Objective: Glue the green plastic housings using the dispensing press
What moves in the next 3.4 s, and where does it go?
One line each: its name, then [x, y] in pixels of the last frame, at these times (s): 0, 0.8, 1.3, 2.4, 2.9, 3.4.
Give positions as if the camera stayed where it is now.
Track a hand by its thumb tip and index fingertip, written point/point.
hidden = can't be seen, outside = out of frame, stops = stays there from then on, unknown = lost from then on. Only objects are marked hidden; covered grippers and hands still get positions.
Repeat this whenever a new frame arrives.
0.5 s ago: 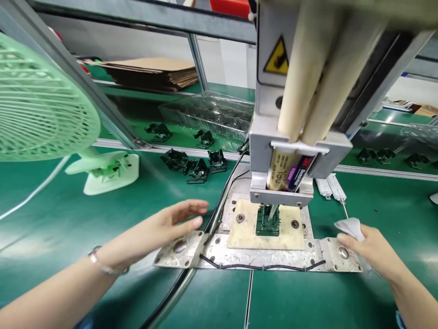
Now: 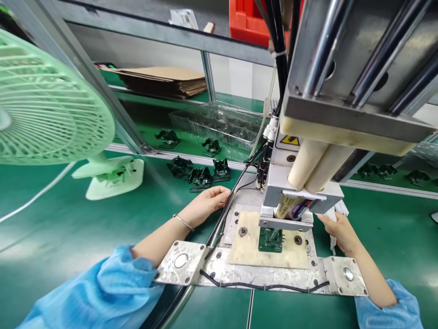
left hand: [234, 193]/[227, 197] [234, 191]/[228, 198] [234, 191]/[228, 198] [234, 194]/[229, 197] [233, 195]/[229, 195] [236, 200]/[232, 187]

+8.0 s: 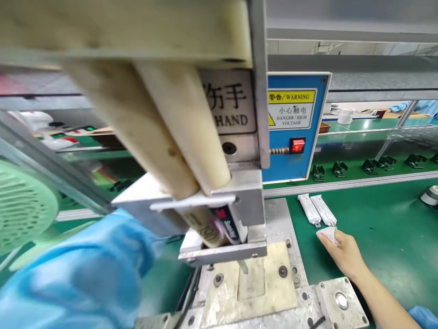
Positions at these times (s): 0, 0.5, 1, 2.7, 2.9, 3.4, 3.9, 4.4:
green plastic housing: hidden outside [252, 275] [249, 283] stops
white wiping cloth: [328, 235] [333, 235] [334, 236] [336, 247] [314, 232] stops
right hand: [320, 233]/[323, 244] [323, 235]/[325, 240] [324, 236]/[330, 245] [320, 256]/[332, 262] [304, 234]/[320, 244] [306, 236]/[312, 243] [306, 239]/[314, 244] [306, 238]/[309, 241]

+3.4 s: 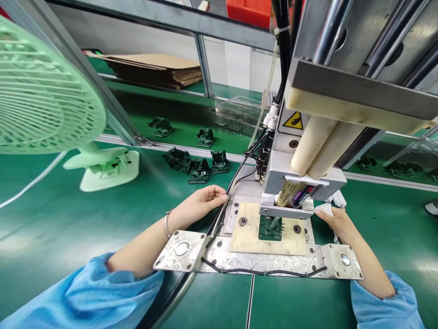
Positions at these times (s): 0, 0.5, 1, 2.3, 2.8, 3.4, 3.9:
green plastic housing: [270, 228] [270, 228] [270, 228] [270, 228] [270, 228] [274, 223] outside
left hand: [232, 196]/[226, 198] [232, 197]/[226, 198] [232, 197]/[225, 198] [232, 198]/[225, 198] [227, 197]/[223, 194] [279, 233]/[271, 221] [260, 272]/[282, 286]

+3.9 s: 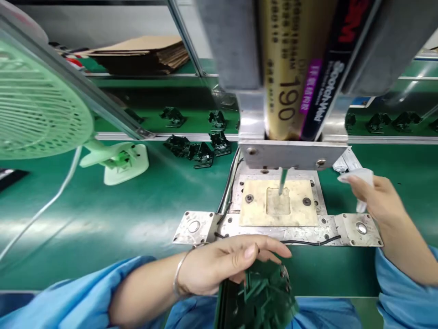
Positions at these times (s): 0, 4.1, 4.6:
green plastic housing: hidden [217, 193] [274, 207]
left hand: [260, 247]/[289, 255] [215, 221]/[234, 193] [280, 214]/[275, 192]

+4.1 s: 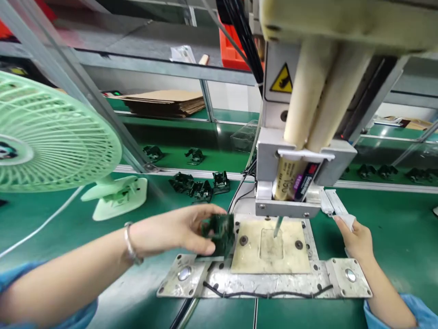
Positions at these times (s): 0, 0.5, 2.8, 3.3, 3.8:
green plastic housing: [219, 235] [270, 250] [274, 245] stops
white wiping cloth: [346, 221] [348, 221] hidden [332, 221] hidden
left hand: [218, 265]/[235, 235] [277, 258]/[272, 234] [233, 209]/[231, 214] [231, 209]/[227, 212] [232, 210]/[227, 212]

